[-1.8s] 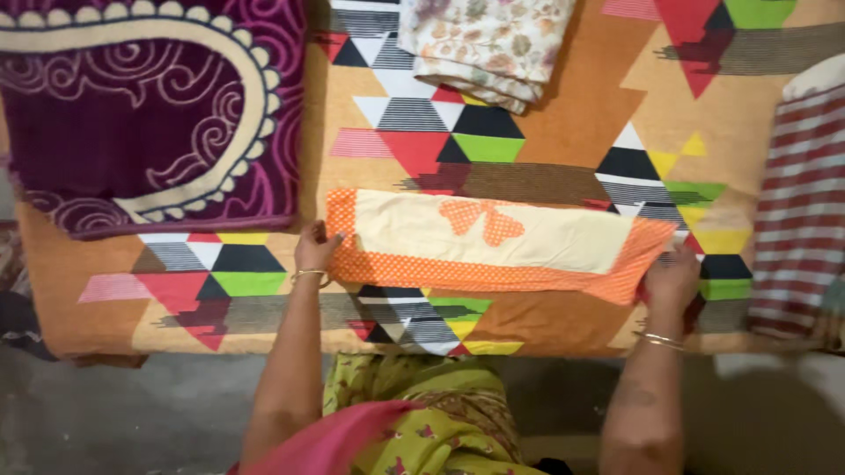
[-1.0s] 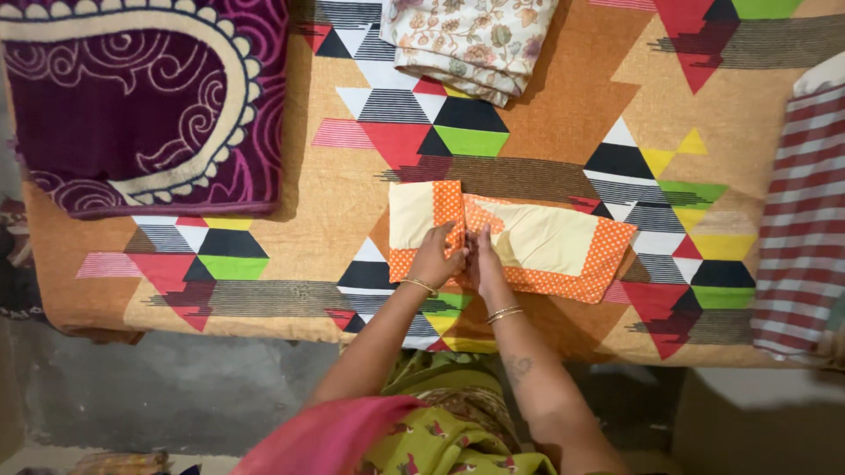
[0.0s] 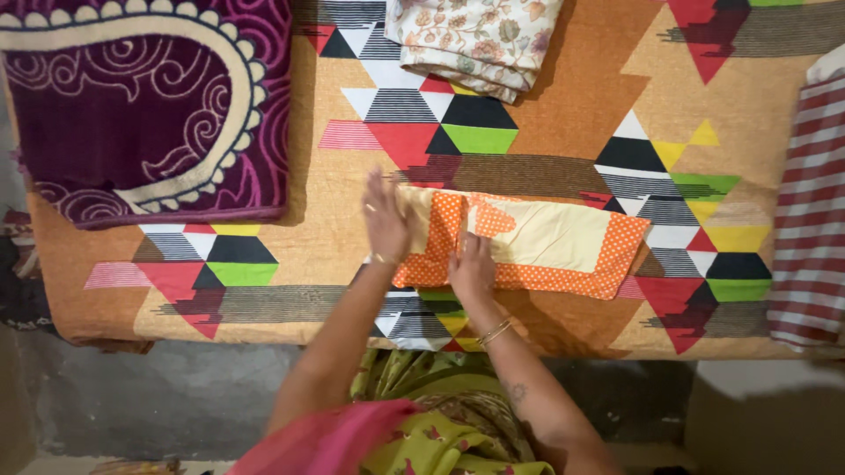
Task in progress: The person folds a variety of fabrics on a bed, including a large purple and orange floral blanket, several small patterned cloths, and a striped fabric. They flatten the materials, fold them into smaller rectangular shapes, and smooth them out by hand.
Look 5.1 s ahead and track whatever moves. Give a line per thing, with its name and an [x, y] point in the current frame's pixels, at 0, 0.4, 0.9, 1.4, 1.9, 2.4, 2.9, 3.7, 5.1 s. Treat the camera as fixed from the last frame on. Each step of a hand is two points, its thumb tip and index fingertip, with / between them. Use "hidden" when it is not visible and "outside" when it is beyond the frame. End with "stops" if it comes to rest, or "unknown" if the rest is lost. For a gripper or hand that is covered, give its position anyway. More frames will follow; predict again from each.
cream cloth with orange polka-dot border: [518, 243] [520, 243] [515, 242] [480, 239] [475, 238] [477, 243] [479, 242] [481, 247] [497, 322]
left hand: [410, 206]/[396, 178] [440, 262]/[416, 224] [394, 233]/[372, 215] [501, 237]/[510, 244] [508, 265]/[493, 233] [451, 251]/[432, 234] [421, 222]/[408, 211] [482, 287]/[469, 272] [482, 325]/[469, 288]
right hand: [452, 257]/[460, 239] [433, 242]/[448, 203] [608, 259]/[633, 263] [525, 266]/[529, 249] [501, 243]/[505, 216] [520, 242]/[538, 216] [541, 236]/[546, 232] [491, 296]/[502, 284] [487, 331]/[506, 305]

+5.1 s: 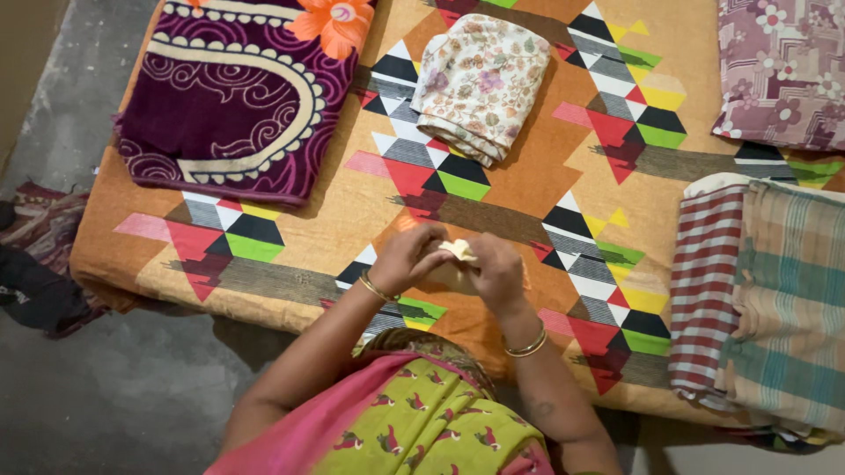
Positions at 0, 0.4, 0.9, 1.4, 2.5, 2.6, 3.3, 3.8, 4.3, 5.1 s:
cream cloth with orange polka-dot border: [457, 256] [477, 253] [450, 228] [450, 240] [471, 237] [474, 237] [448, 230] [463, 248] [476, 233] [465, 243]
left hand: [446, 261]/[442, 234] [428, 246]/[424, 231] [422, 207]/[449, 214] [433, 228]/[459, 230] [425, 240]/[430, 214] [426, 243]/[430, 217] [438, 239]/[446, 226] [445, 239]/[462, 226] [460, 239]/[475, 232] [460, 250]/[461, 229]
right hand: [450, 259]/[465, 237] [496, 242]/[509, 234] [436, 292]/[428, 278] [470, 251]/[485, 206] [503, 258]/[513, 212] [502, 256]/[513, 213] [464, 265]/[495, 208] [476, 253]/[473, 244] [475, 248]/[482, 232] [479, 251]/[479, 237]

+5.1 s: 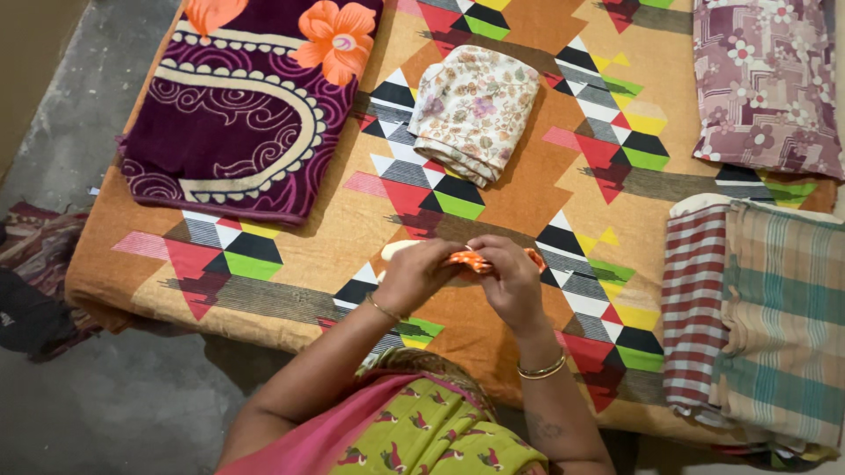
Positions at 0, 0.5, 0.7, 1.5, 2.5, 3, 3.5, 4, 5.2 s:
cream cloth with orange polka-dot border: [463, 260] [476, 266] [486, 236] [446, 251] [493, 270] [501, 327] [540, 367] [784, 317] [770, 277]
left hand: [458, 267]/[459, 246] [422, 252]/[422, 242] [429, 234]/[426, 234] [422, 238]/[452, 234] [454, 266]/[462, 256] [502, 322]/[505, 314] [502, 314]/[502, 305] [608, 299]/[603, 291] [372, 259]/[354, 237]
right hand: [477, 267]/[477, 253] [528, 250]/[540, 244] [520, 243]/[529, 235] [475, 259]/[486, 221] [533, 289]/[541, 260] [509, 346]/[513, 315] [562, 364]/[572, 357] [810, 339]/[824, 332] [502, 189]/[499, 191]

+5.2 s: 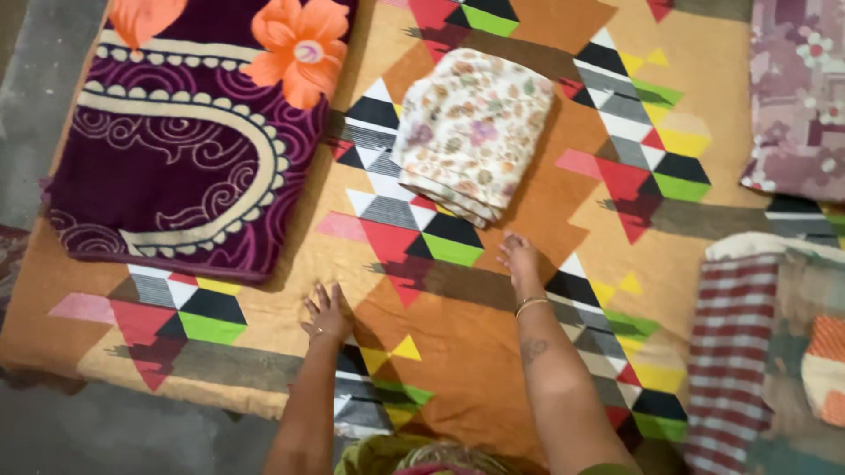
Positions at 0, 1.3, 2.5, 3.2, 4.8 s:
white floral print cloth: [474, 135] [508, 268] [496, 267] [441, 271] [441, 271]
left hand: [357, 308]/[336, 281] [380, 300]/[360, 285] [445, 293]/[443, 280] [275, 302]/[277, 297] [363, 294]/[340, 274]
right hand: [508, 228]/[505, 227] [474, 333]/[485, 310] [543, 271]/[555, 263] [376, 405]/[361, 378] [501, 279]/[499, 268]

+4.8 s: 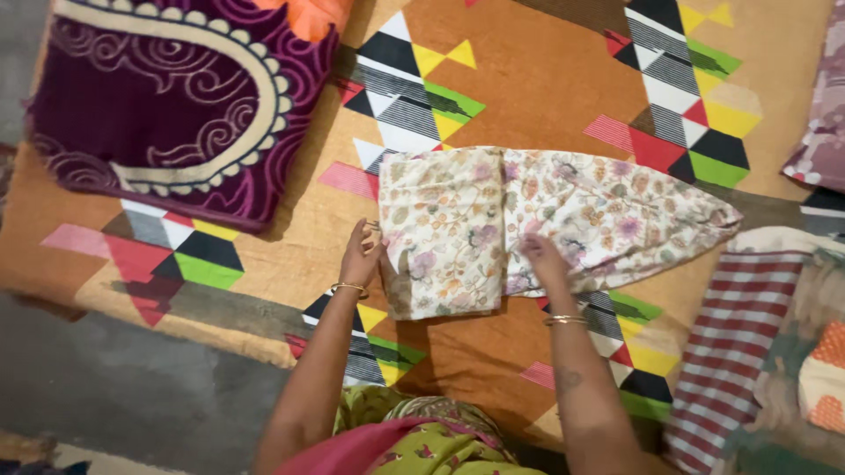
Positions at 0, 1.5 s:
white floral print cloth: [515, 227] [461, 232]
left hand: [386, 244]/[362, 221] [395, 226]/[396, 211]
right hand: [529, 241]/[527, 230] [455, 177]/[455, 170]

